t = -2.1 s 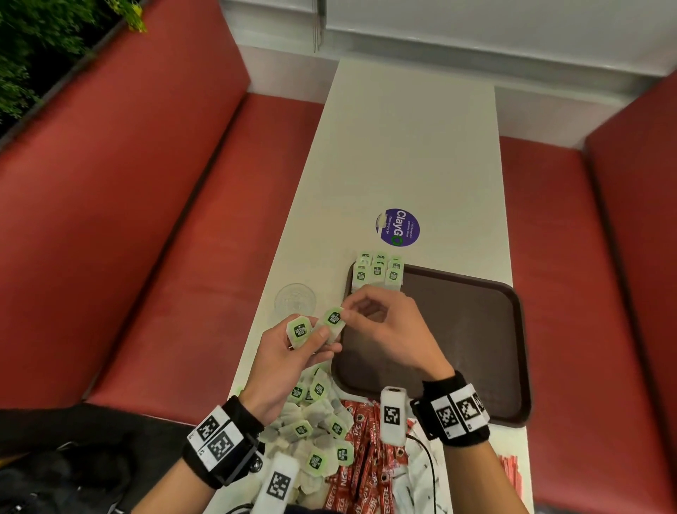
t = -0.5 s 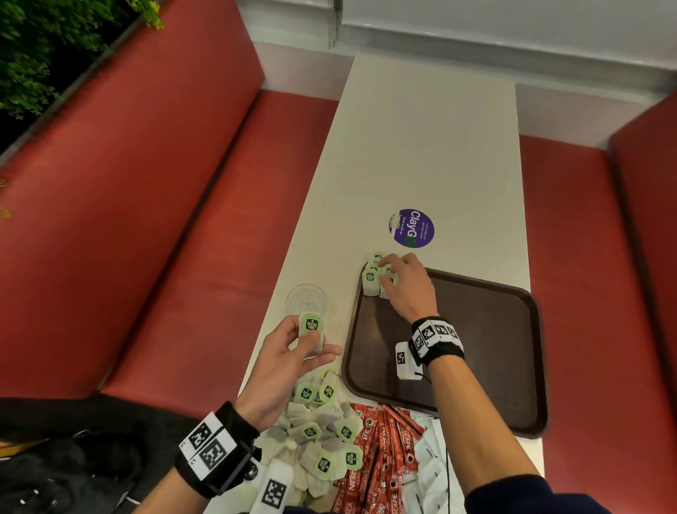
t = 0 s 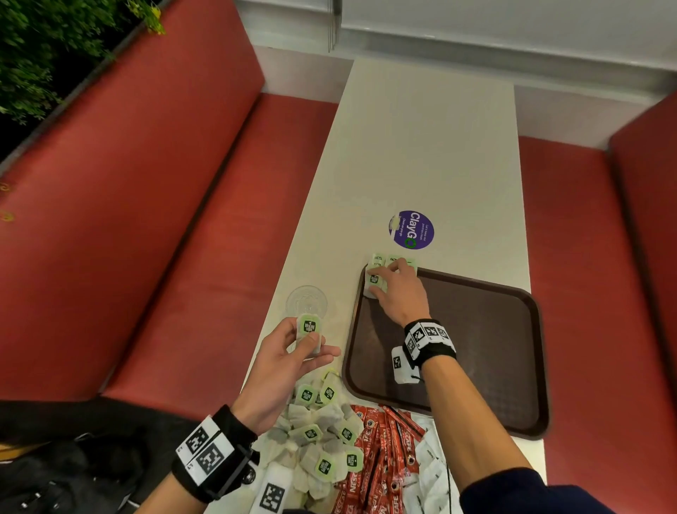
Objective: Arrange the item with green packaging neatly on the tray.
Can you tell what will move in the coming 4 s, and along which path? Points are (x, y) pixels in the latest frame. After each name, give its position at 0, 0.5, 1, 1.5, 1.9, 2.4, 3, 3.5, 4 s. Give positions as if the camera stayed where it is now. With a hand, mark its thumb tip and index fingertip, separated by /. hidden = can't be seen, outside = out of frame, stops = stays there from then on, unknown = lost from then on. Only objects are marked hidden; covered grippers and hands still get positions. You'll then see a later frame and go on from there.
green-lidded creamer cup: (309, 327) (315, 328) (316, 327) (341, 323) (375, 312) (414, 295) (406, 292) stops
left hand: (315, 333)/(318, 336) (321, 335)/(324, 336) (322, 335)/(324, 336) (345, 329)/(344, 322) (362, 325)/(358, 318) (298, 321)/(279, 303) (301, 335)/(273, 309) (258, 364)/(259, 358) (259, 413)/(260, 385)
right hand: (373, 286)/(372, 272) (389, 303)/(395, 290) (373, 300)/(385, 289) (346, 315)/(347, 313) (376, 317)/(377, 315) (413, 295)/(422, 289) (404, 295)/(417, 284) (384, 318)/(387, 321) (255, 458)/(268, 430)

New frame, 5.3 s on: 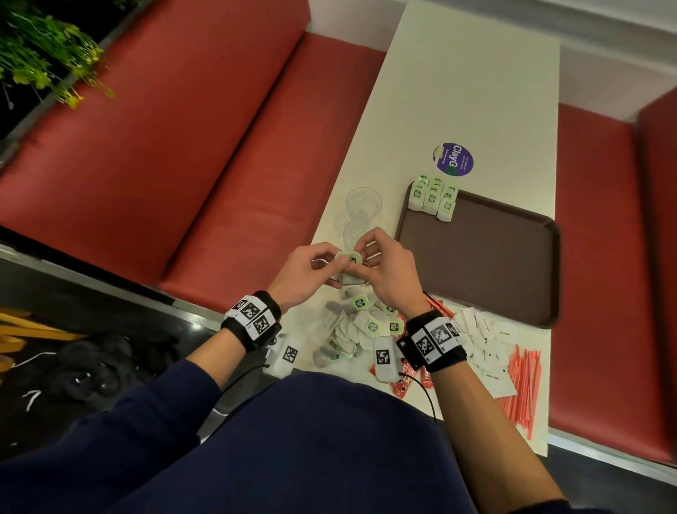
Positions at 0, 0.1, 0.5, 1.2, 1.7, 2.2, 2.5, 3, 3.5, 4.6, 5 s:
green-lidded creamer cup: hidden hidden hidden (358, 298) (395, 257) (415, 233) (422, 219) (457, 197) (418, 205) (419, 197) (419, 197)
green-lidded creamer cup: hidden hidden hidden hidden (369, 276) (384, 263) (391, 232) (417, 219) (387, 210) (397, 197) (425, 194)
green-lidded creamer cup: hidden hidden hidden hidden hidden hidden hidden (387, 225) (360, 217) (369, 205) (388, 208)
left hand: (345, 257)/(348, 263) (341, 263)/(343, 266) (297, 263)/(298, 266) (301, 270)/(310, 266) (366, 243)/(380, 263) (402, 236)/(404, 240) (415, 232)/(411, 236) (414, 225)/(407, 228) (385, 217)/(374, 223) (395, 204)/(383, 209) (409, 208)/(406, 202)
right hand: (344, 264)/(359, 253) (340, 269)/(357, 257) (314, 365)/(316, 330) (351, 309)/(352, 306) (370, 264)/(376, 258) (408, 244)/(418, 227) (421, 221)/(426, 223) (460, 195)/(462, 193) (424, 200)/(421, 197) (409, 178)/(402, 190) (430, 196)/(430, 195)

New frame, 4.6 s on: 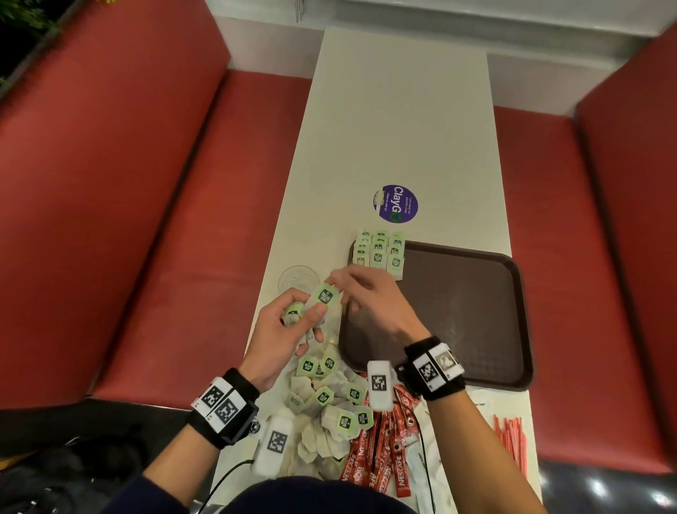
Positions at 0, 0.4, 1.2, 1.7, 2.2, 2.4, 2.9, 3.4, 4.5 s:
green-lidded creamer cup: (324, 298) (357, 290) (378, 267) stops
green-lidded creamer cup: (293, 313) (316, 311) (288, 312) (286, 316) (282, 316) (281, 317) (278, 315) (274, 317) (286, 316)
left hand: (323, 307)/(313, 310) (340, 308)/(338, 298) (314, 305)/(308, 299) (311, 309)/(306, 304) (308, 309)/(303, 303) (306, 310)/(302, 304) (304, 308)/(299, 302) (298, 310)/(293, 304) (309, 309)/(306, 303)
right hand: (334, 274)/(331, 285) (363, 290)/(363, 287) (381, 261)/(381, 259) (376, 280)/(381, 266) (388, 253)/(389, 250) (387, 253)/(386, 249) (382, 260)/(385, 253) (378, 272)/(385, 259) (392, 274)/(401, 263)

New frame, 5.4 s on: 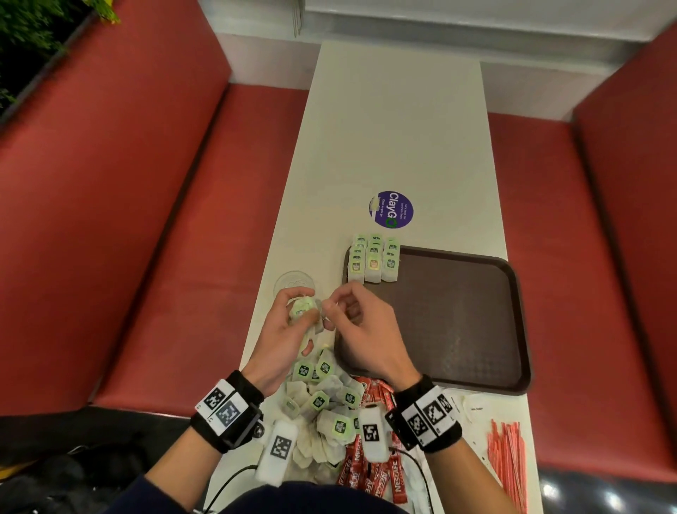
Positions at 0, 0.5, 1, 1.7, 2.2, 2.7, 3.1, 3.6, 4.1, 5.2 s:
green-lidded creamer cup: hidden (309, 326) (355, 298) (360, 296) (391, 278) (391, 272) (392, 271) hidden hidden (389, 271)
green-lidded creamer cup: (303, 308) (293, 293) (312, 304) (329, 317) (298, 324) (293, 320) (291, 320) (287, 324) (288, 323) (346, 320)
left hand: (315, 310)/(314, 294) (301, 292)/(307, 277) (328, 297)/(330, 295) (352, 311)/(352, 310) (320, 319)/(318, 319) (315, 313)/(314, 314) (314, 314)/(313, 315) (310, 317)/(309, 318) (310, 316)/(310, 316) (339, 330)/(337, 322)
right hand: (325, 301)/(332, 306) (320, 320)/(330, 318) (362, 293)/(350, 277) (367, 290)/(369, 286) (391, 275)/(396, 274) (387, 276)/(393, 264) (387, 276)/(392, 261) (370, 274)/(378, 260) (368, 280)/(377, 263) (352, 305)/(357, 304)

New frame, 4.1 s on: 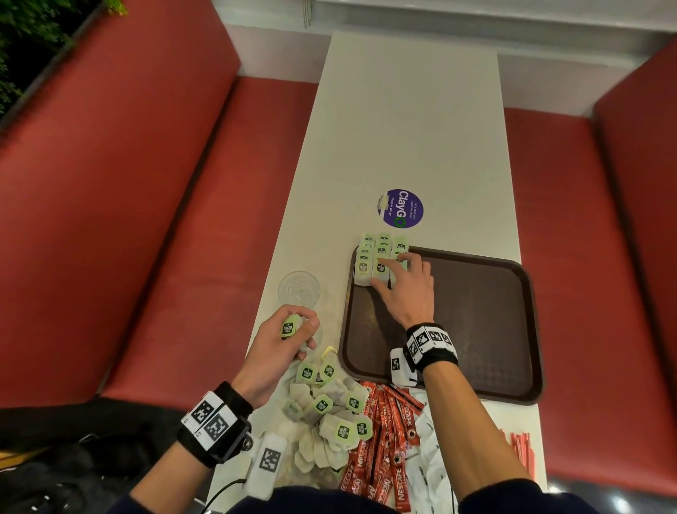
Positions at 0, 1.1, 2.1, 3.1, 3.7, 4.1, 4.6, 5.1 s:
green-lidded creamer cup: (291, 326) (352, 324) (363, 279) hidden (362, 279) stops
green-lidded creamer cup: hidden (320, 336) (290, 326) (309, 319) (341, 324) (396, 285) (380, 282) (380, 280)
left hand: (314, 320)/(314, 319) (343, 336)/(342, 327) (312, 323)/(311, 317) (313, 327)/(312, 302) (333, 331)/(332, 329) (323, 329)/(329, 319) (316, 334)/(314, 309) (321, 336)/(317, 312)
right hand: (375, 281)/(385, 264) (357, 311)/(362, 310) (365, 277)/(365, 275) (334, 286)/(333, 286) (348, 319)/(350, 311) (398, 288)/(399, 285) (384, 278)/(383, 275) (385, 275)/(386, 266)

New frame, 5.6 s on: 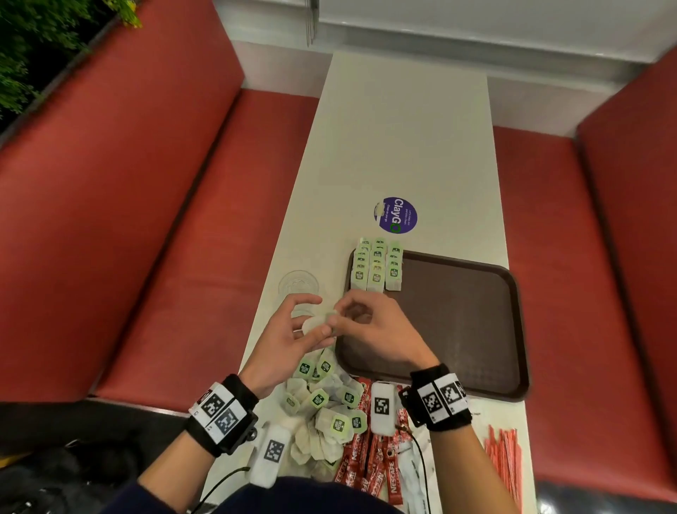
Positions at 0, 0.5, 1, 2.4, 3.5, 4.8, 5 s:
green-lidded creamer cup: (318, 324) (338, 308) (365, 317) (393, 288) (384, 305) stops
handful of green-lidded creamer cups: hidden hidden hidden hidden (299, 404) (303, 393) (310, 386)
left hand: (330, 325)/(321, 298) (339, 308)/(336, 317) (362, 331)/(360, 316) (275, 337)/(277, 332) (290, 406)/(291, 385) (302, 374)/(302, 384) (303, 365)/(320, 366)
right hand: (330, 316)/(337, 317) (338, 335)/(348, 323) (375, 314)/(378, 311) (397, 279)/(403, 277) (314, 407)/(316, 395) (306, 399)/(321, 383) (314, 389)/(324, 379)

